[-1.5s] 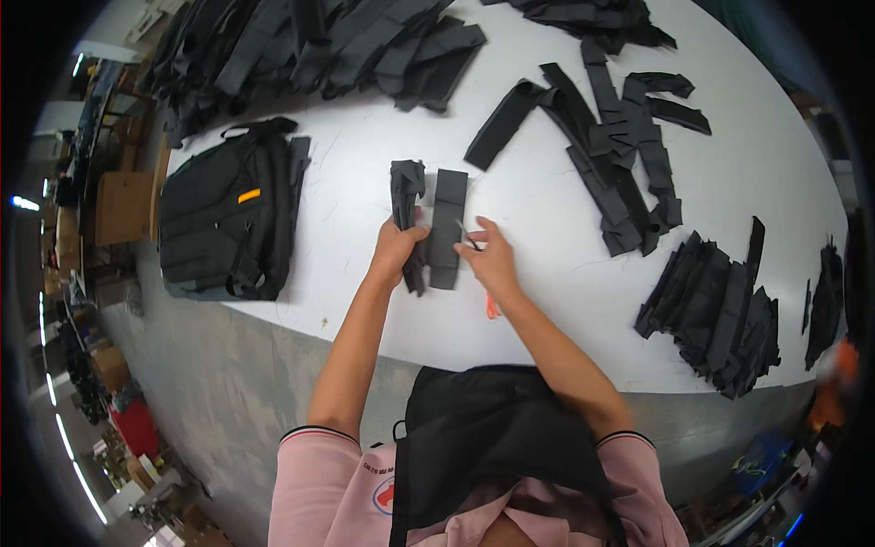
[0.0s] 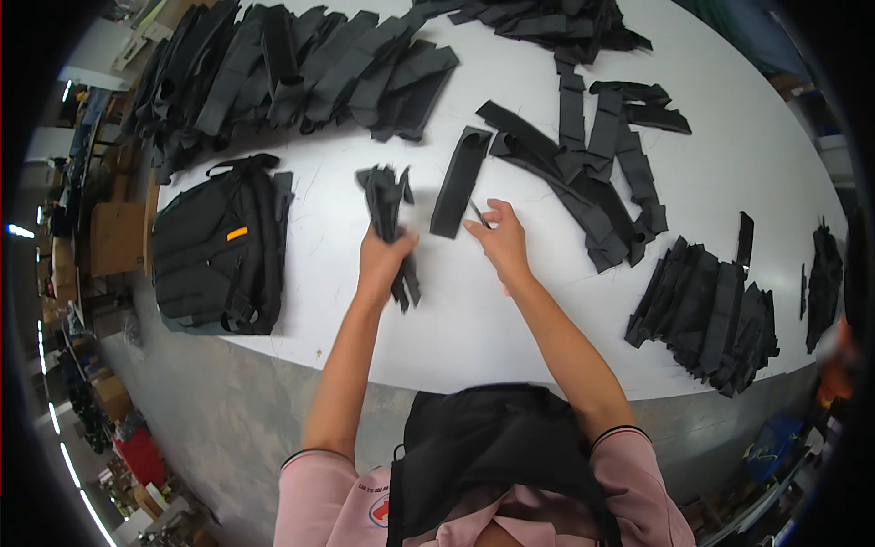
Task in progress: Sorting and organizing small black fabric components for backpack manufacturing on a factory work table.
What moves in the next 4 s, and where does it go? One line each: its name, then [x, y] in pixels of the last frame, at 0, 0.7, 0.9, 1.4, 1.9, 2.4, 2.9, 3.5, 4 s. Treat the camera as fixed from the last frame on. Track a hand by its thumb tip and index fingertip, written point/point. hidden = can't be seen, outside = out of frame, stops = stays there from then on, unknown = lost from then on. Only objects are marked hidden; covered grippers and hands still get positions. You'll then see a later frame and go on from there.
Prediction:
thread snips with orange ribbon: [483, 219] [458, 313] [463, 325] [455, 265] [464, 274] [450, 276] [511, 284] [514, 294] [454, 284]
bundle of black fabric strips: [390, 232] [421, 313] [416, 324] [406, 319] [398, 330] [393, 336] [482, 238] [407, 300] [388, 318]
black fabric strip with loop: [461, 182] [445, 311] [437, 329] [430, 327] [419, 332] [414, 339] hidden hidden hidden
black fabric strip with loop: [526, 138] [526, 138] [526, 138] [526, 138] [526, 138] [526, 138] [509, 238] hidden hidden
left hand: [412, 242]/[405, 227] [432, 314]/[437, 305] [427, 336]/[437, 316] [410, 334]/[425, 301] [405, 346]/[416, 309] [402, 356]/[409, 318] [480, 242]/[501, 214] [418, 307]/[421, 282] [398, 321]/[397, 296]
right hand: [469, 223]/[486, 211] [445, 317]/[453, 319] [456, 324]/[463, 323] [460, 271]/[458, 256] [471, 284]/[474, 276] [454, 288]/[452, 275] [509, 256]/[498, 250] [507, 300]/[517, 282] [461, 288]/[452, 279]

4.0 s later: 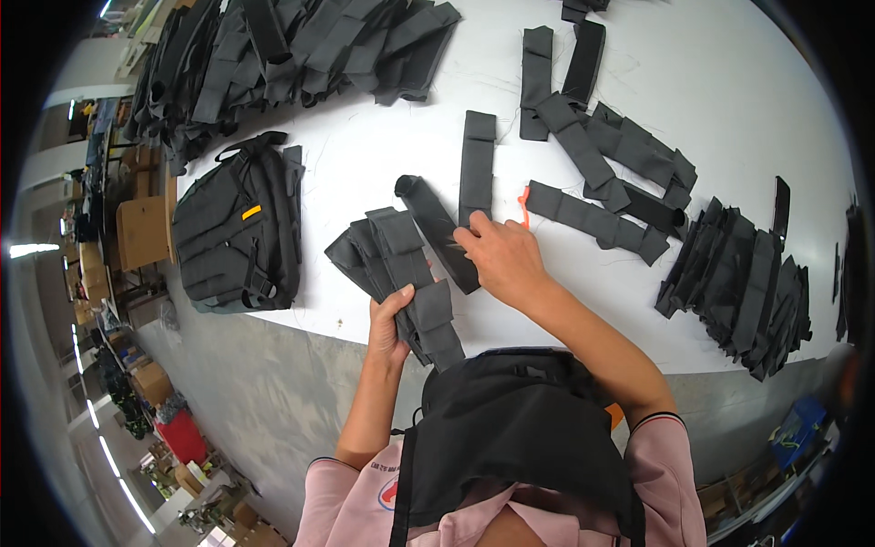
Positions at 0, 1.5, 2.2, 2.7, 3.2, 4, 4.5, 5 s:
thread snips with orange ribbon: [468, 246] [446, 257] [445, 209] [434, 210] [433, 211] [482, 218] [483, 198] [474, 187]
bundle of black fabric strips: [401, 284] [418, 277] [408, 269] [404, 272] [406, 272] [444, 214] [420, 249] [405, 260]
black fabric strip with loop: [437, 234] [431, 277] [425, 268] [419, 271] [421, 271] [452, 215] [423, 248] [404, 260]
dark gray fabric strip: [477, 167] [477, 167] [477, 167] [477, 167] [477, 167] [476, 208] hidden hidden
left hand: [409, 288]/[410, 261] [427, 279]/[430, 265] [425, 274]/[416, 260] [420, 278]/[410, 263] [420, 276]/[413, 263] [445, 219]/[448, 205] [418, 255]/[423, 238] [399, 273]/[407, 253]
right hand: [476, 251]/[466, 241] [431, 264]/[442, 272] [460, 217]/[450, 208] [451, 220]/[440, 214] [450, 221]/[441, 214] [470, 219]/[482, 222] [492, 204]/[490, 185] [478, 199]/[476, 184]

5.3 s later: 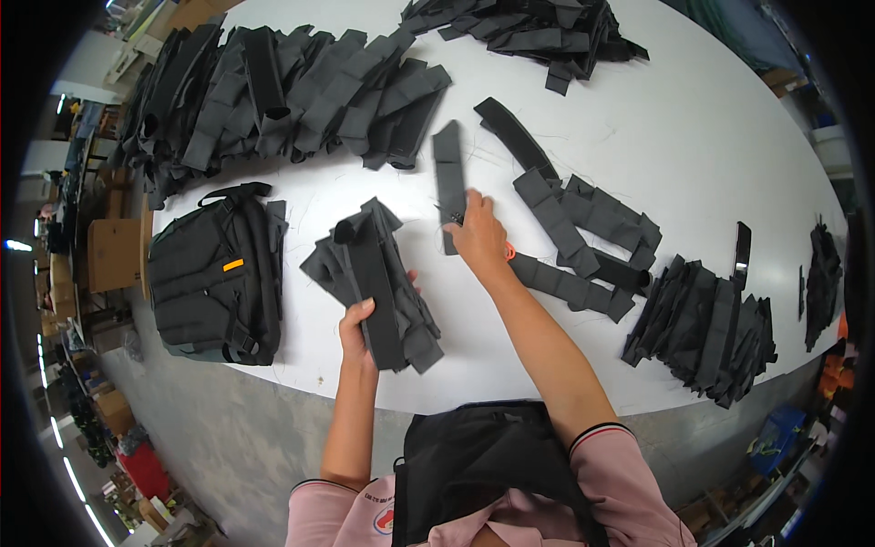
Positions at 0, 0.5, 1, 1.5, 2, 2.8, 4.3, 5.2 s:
thread snips with orange ribbon: [458, 222] [451, 358] [421, 323] [511, 368] [540, 397] [575, 361] [675, 235] [443, 347]
bundle of black fabric strips: [376, 284] [399, 340] [382, 361] [417, 284] [739, 350] [701, 321] stops
bundle of black fabric strips: hidden [554, 245] [554, 245] [554, 245] [554, 245] [554, 245] [479, 215] [410, 369]
black fabric strip with loop: [372, 290] [390, 345] [374, 369] hidden hidden hidden hidden hidden
dark gray fabric strip: [450, 185] [432, 341] hidden hidden hidden hidden hidden hidden
left hand: [370, 305]/[393, 269] [389, 355]/[404, 339] [370, 379]/[378, 361] [441, 329]/[437, 285] [738, 356]/[765, 381] [481, 228]/[478, 193] [491, 393]/[511, 344] [401, 372]/[411, 369]
right hand: [447, 227]/[472, 192] [445, 371]/[447, 358] [429, 326]/[423, 320] [504, 379]/[513, 367] [533, 404]/[539, 393] [564, 354]/[551, 353] [674, 221]/[664, 202] [456, 353]/[448, 343]

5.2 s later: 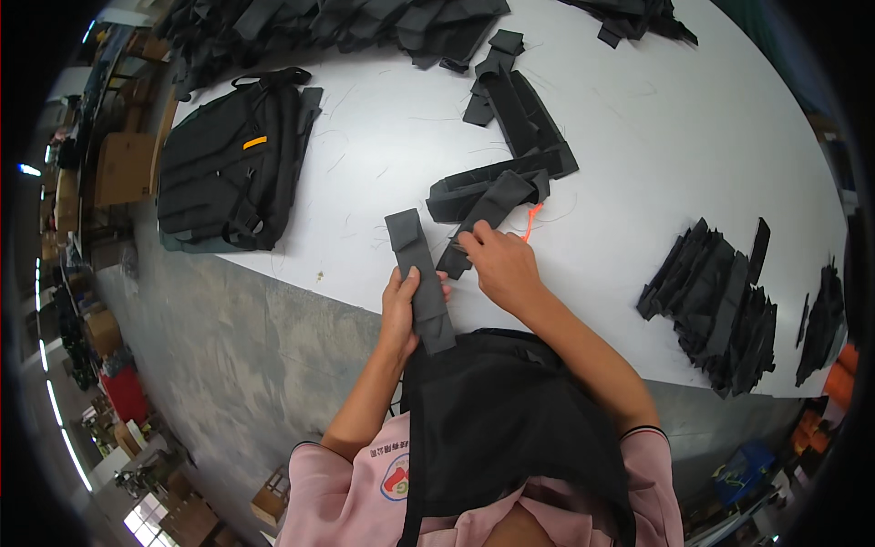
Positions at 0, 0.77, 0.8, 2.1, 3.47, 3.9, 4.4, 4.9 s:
thread snips with orange ribbon: [465, 246] [533, 235] [548, 242] [476, 256] [484, 262] [458, 261] [474, 269] [559, 287]
bundle of black fabric strips: [418, 280] [430, 253] [425, 259] [406, 242] [381, 220] [376, 234] [382, 223] [497, 216]
black fabric strip with loop: [484, 222] [505, 237] [520, 237] [413, 242] hidden hidden hidden hidden
black fabric strip with loop: [479, 196] [479, 196] [479, 196] [479, 196] [479, 196] [479, 196] [479, 196] [528, 206]
left hand: [415, 267]/[425, 268] [446, 247]/[455, 243] [443, 254]/[455, 250] [421, 235]/[430, 230] [426, 226]/[414, 205] [406, 228]/[409, 226] [427, 239]/[411, 226] [500, 245]/[491, 189]
right hand: [478, 256]/[471, 243] [518, 235]/[523, 239] [530, 241]/[536, 246] [480, 266]/[482, 248] [480, 270]/[486, 252] [461, 274]/[462, 263] [474, 280]/[476, 266] [542, 285]/[547, 279]

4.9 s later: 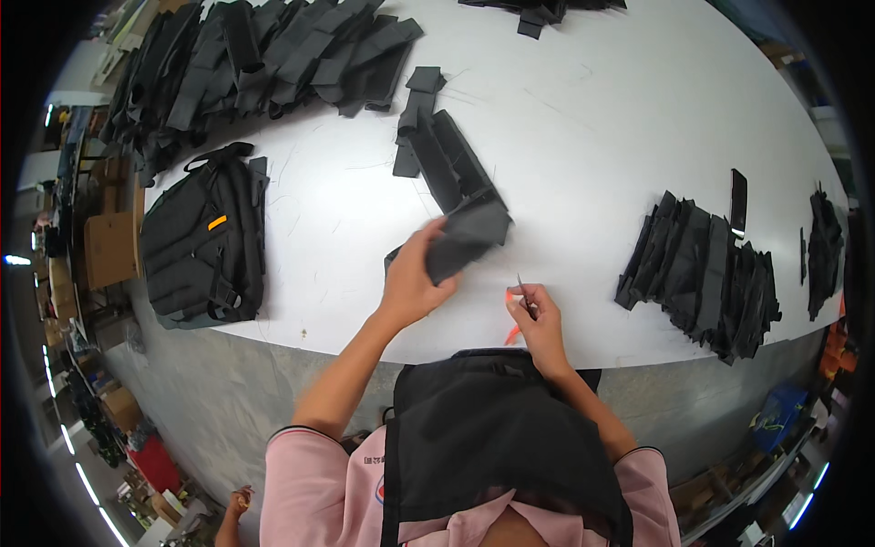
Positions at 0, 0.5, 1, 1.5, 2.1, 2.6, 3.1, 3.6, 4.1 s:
thread snips with orange ribbon: [526, 301] [449, 260] [438, 254] [456, 236] [460, 302] [429, 305] [436, 304] [425, 332] [468, 292]
bundle of black fabric strips: [458, 239] [365, 282] [358, 292] [324, 306] [364, 296] [338, 301] [319, 309] [316, 311] [329, 315]
black fabric strip with loop: [458, 243] [386, 278] [379, 286] hidden hidden hidden hidden hidden hidden
black fabric strip with loop: hidden [411, 246] [411, 246] [392, 253] [388, 268] hidden hidden hidden hidden
left hand: [455, 277]/[435, 223] [377, 283]/[380, 261] [372, 299]/[374, 270] [327, 316]/[330, 279] [360, 289]/[368, 270] [353, 294]/[349, 284] [334, 309]/[332, 293] [333, 315]/[331, 298] [352, 321]/[355, 313]
right hand: [508, 303]/[513, 295] [455, 271]/[456, 254] [443, 264]/[442, 246] [446, 246]/[456, 240] [450, 307]/[453, 304] [440, 313]/[435, 299] [442, 315]/[441, 299] [432, 337]/[427, 328] [470, 295]/[458, 274]

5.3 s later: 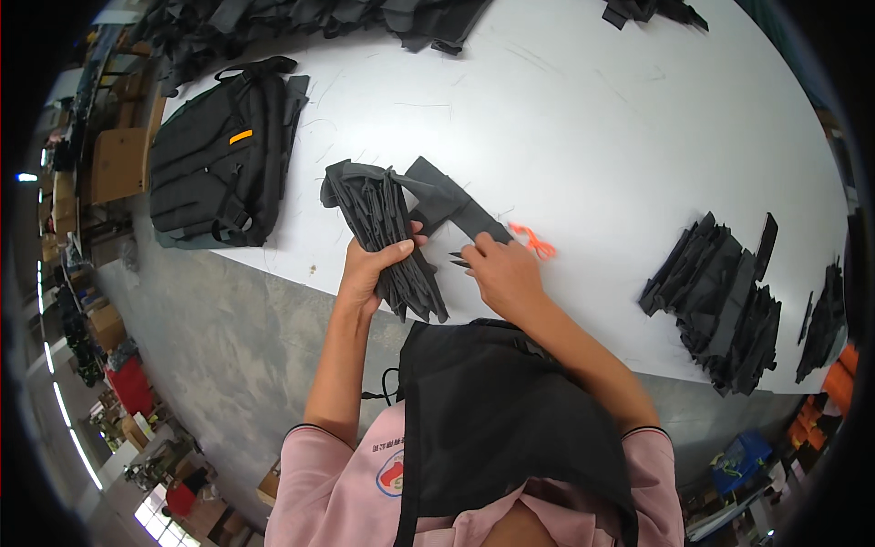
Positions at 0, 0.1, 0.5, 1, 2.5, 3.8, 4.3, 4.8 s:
thread snips with orange ribbon: [465, 260] [452, 261] [455, 269] [479, 238] [507, 191] [492, 218] [532, 305] [591, 325]
bundle of black fabric strips: [384, 239] [383, 240] [366, 243] [334, 275] [404, 220] [415, 226] [499, 264] [581, 268]
black fabric strip with loop: [410, 253] [411, 254] [399, 256] [349, 274] hidden hidden hidden hidden
dark gray fabric strip: [461, 205] [461, 205] [461, 205] [439, 220] [481, 205] [474, 223] [554, 289] hidden
left hand: [410, 245]/[407, 222] [409, 246]/[407, 222] [390, 247]/[389, 224] [339, 267]/[342, 247] [410, 210]/[421, 205] [428, 223]/[431, 208] [505, 285]/[508, 253] [581, 308]/[586, 262]
right hand: [473, 267]/[474, 255] [461, 265]/[457, 256] [467, 277]/[468, 269] [464, 242]/[476, 219] [497, 198]/[508, 183] [486, 225]/[496, 218] [534, 289]/[527, 278] [578, 314]/[589, 300]

